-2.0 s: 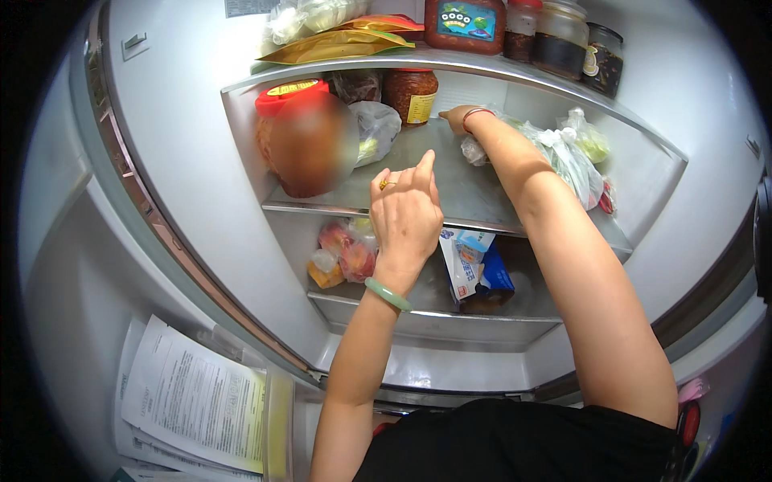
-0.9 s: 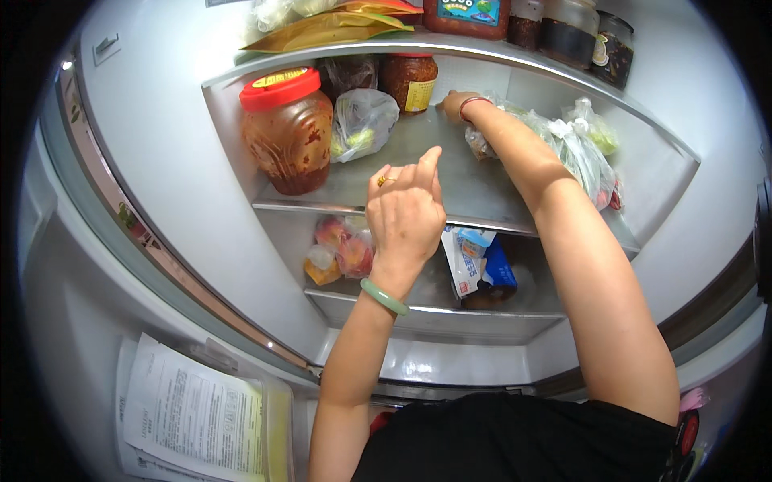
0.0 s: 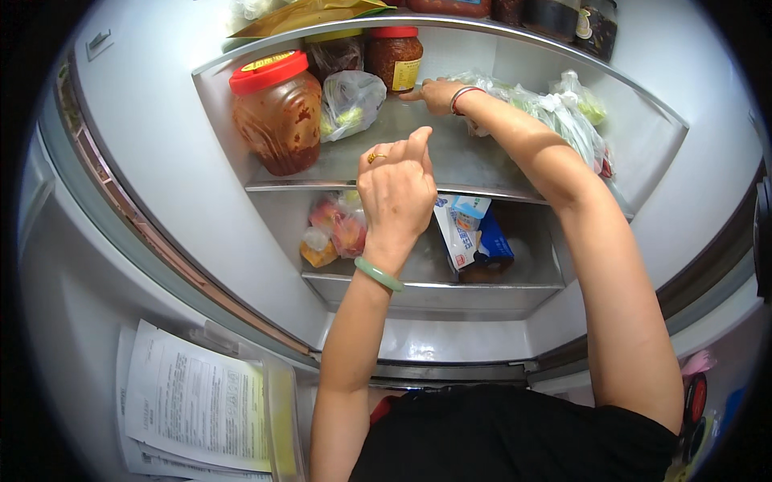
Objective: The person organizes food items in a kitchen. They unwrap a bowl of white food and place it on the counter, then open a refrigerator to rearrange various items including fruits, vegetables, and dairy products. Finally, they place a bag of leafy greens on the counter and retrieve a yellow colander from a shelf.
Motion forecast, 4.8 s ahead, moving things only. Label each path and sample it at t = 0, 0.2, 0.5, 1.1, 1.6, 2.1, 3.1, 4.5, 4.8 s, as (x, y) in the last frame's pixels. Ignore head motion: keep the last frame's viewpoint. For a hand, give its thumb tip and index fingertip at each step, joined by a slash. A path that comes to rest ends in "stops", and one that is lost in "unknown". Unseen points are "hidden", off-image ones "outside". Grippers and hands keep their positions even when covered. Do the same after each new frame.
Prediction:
small clear bag of pale green vegetables: (351, 104) (351, 104) (351, 104) (351, 104) (351, 104) (351, 104) (378, 95) (358, 97) (358, 97)
left hand: (421, 148)/(428, 129) (419, 145)/(425, 127) (398, 213)/(399, 185) (373, 217)/(382, 195) (325, 200)/(346, 175) (327, 221)/(338, 204) (341, 212)/(350, 203) (290, 207)/(303, 183) (281, 203)/(293, 180)
right hand: (439, 106)/(401, 98) (443, 113)/(392, 106) (442, 115)/(406, 103) (416, 123)/(389, 106) (381, 168)/(367, 154) (368, 155)/(371, 148) (381, 123)/(397, 70) (356, 133)/(352, 123) (329, 154)/(328, 155)

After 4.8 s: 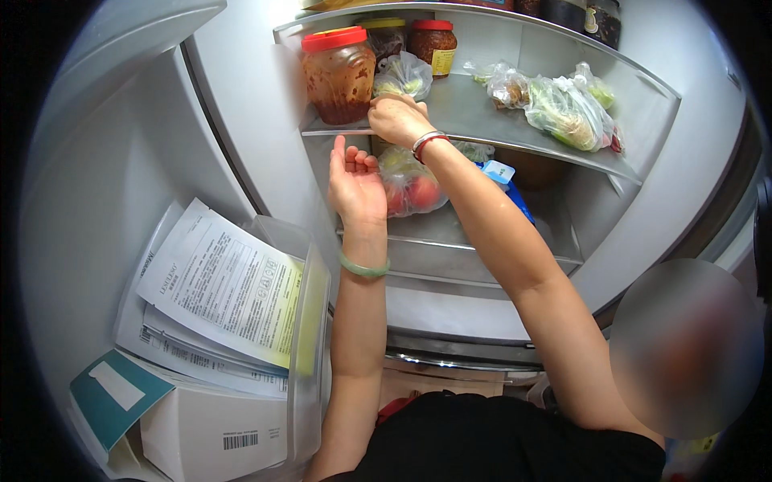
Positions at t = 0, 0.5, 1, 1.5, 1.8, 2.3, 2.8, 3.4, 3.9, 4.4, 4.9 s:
left hand: (330, 154)/(341, 137) (380, 178)/(398, 164) (430, 216)/(447, 205) (402, 226)/(420, 211) (419, 256)/(436, 251) (389, 344)/(417, 372) (389, 373)/(408, 400) (435, 194)/(463, 177) (424, 157)/(456, 141) (422, 237)/(447, 220) (397, 374)/(397, 390)
right hand: (376, 117)/(374, 119) (484, 166)/(445, 148) (480, 128)/(495, 118) (473, 210)/(429, 201) (539, 236)/(495, 214) (517, 312)/(474, 288) (546, 285)/(502, 247) (461, 100)/(470, 112) (459, 104)/(465, 111) (458, 287)/(453, 275) (417, 434)/(413, 421)

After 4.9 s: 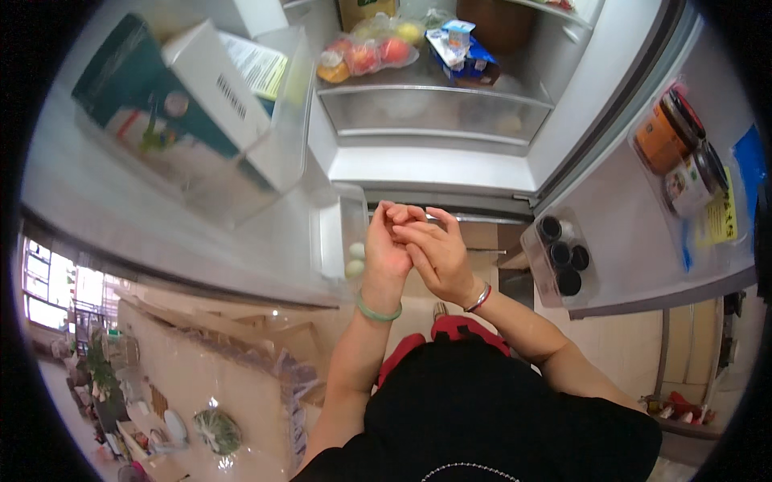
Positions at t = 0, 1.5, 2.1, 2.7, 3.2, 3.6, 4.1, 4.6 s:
left refrigerator door: (163, 133) (227, 179) (386, 86) (386, 86) (386, 86) (386, 86) (386, 86) (321, 100)
right refrigerator door: (675, 175) (675, 175) (675, 175) (663, 210) (665, 194) (635, 214) (605, 152) (562, 102)
left hand: (384, 201)/(385, 211) (335, 284)/(361, 301) (517, 256)/(535, 257) (637, 288)/(641, 279) (620, 288)/(625, 277) (548, 268)/(553, 245) (405, 173)/(426, 179) (420, 149)/(435, 156)
right hand: (411, 246)/(403, 228) (374, 263)/(382, 276) (616, 299)/(600, 291) (671, 310)/(672, 293) (664, 313)/(660, 296) (611, 301)/(621, 303) (540, 250)/(555, 258) (490, 200)/(490, 194)

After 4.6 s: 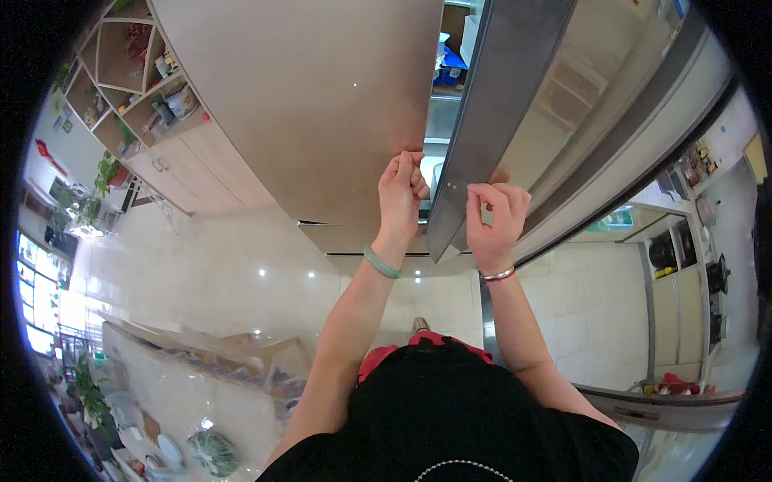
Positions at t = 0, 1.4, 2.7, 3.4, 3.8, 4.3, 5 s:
left refrigerator door: (320, 102) (320, 109) (326, 121) stops
right refrigerator door: (537, 102) (537, 96) (498, 137) stops
left hand: (405, 152)/(420, 158) (402, 137)/(414, 145) (331, 224)/(354, 192) (236, 425)/(217, 413) (223, 466)/(215, 455) (217, 463)/(217, 453) (219, 444)/(217, 434)
right hand: (474, 196)/(474, 189) (432, 136)/(434, 130) (431, 172)/(383, 173) (218, 366)/(211, 388) (200, 420)/(207, 435) (201, 432)/(212, 438) (207, 432)/(213, 432)

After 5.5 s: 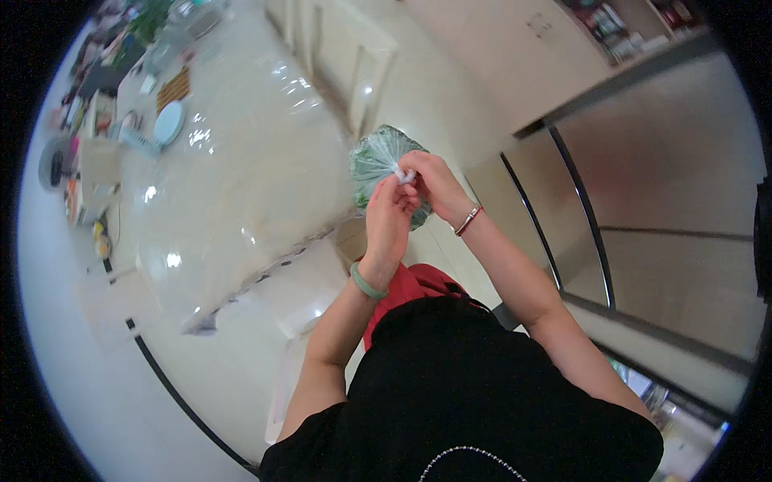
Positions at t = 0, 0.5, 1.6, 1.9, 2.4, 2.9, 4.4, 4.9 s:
plastic bag of leafy greens: (386, 169) (562, 253) (619, 408) (612, 426) (631, 424) (652, 399) (657, 379) (661, 378)
left hand: (391, 176)/(403, 177) (571, 253)/(572, 264) (625, 403)/(622, 405) (619, 422)/(616, 422) (630, 424)/(633, 419) (650, 399)/(649, 397) (663, 372)/(661, 371) (667, 379)/(666, 371)
right hand: (404, 160)/(404, 169) (582, 252)/(574, 249) (612, 422)/(616, 418) (611, 436)/(613, 433) (634, 429)/(633, 426) (653, 404)/(656, 400) (664, 383)/(663, 380) (661, 389)/(663, 384)

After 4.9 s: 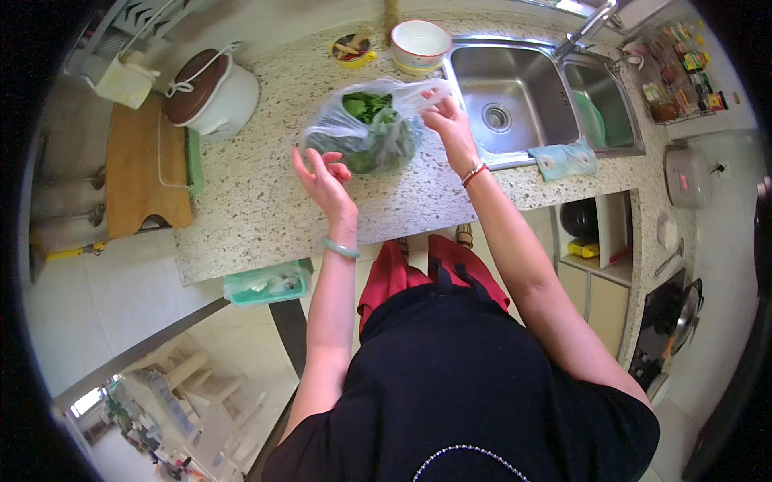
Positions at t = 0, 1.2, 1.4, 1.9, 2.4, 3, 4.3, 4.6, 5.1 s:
blue-green dishcloth: (563, 160) (489, 177) (474, 184) (454, 169) (449, 169) (334, 211) (297, 217) (363, 211) (488, 188)
left hand: (309, 150)/(303, 143) (466, 206)/(471, 181) (452, 216)/(448, 190) (450, 181)/(435, 157) (444, 186)/(430, 162) (339, 229)/(320, 210) (307, 231)/(285, 221) (377, 222)/(352, 210) (493, 209)/(475, 188)
right hand: (424, 111)/(429, 92) (493, 200)/(485, 187) (473, 204)/(463, 189) (459, 182)/(445, 158) (451, 185)/(436, 162) (345, 228)/(326, 207) (311, 227)/(289, 218) (382, 219)/(359, 207) (501, 206)/(485, 188)

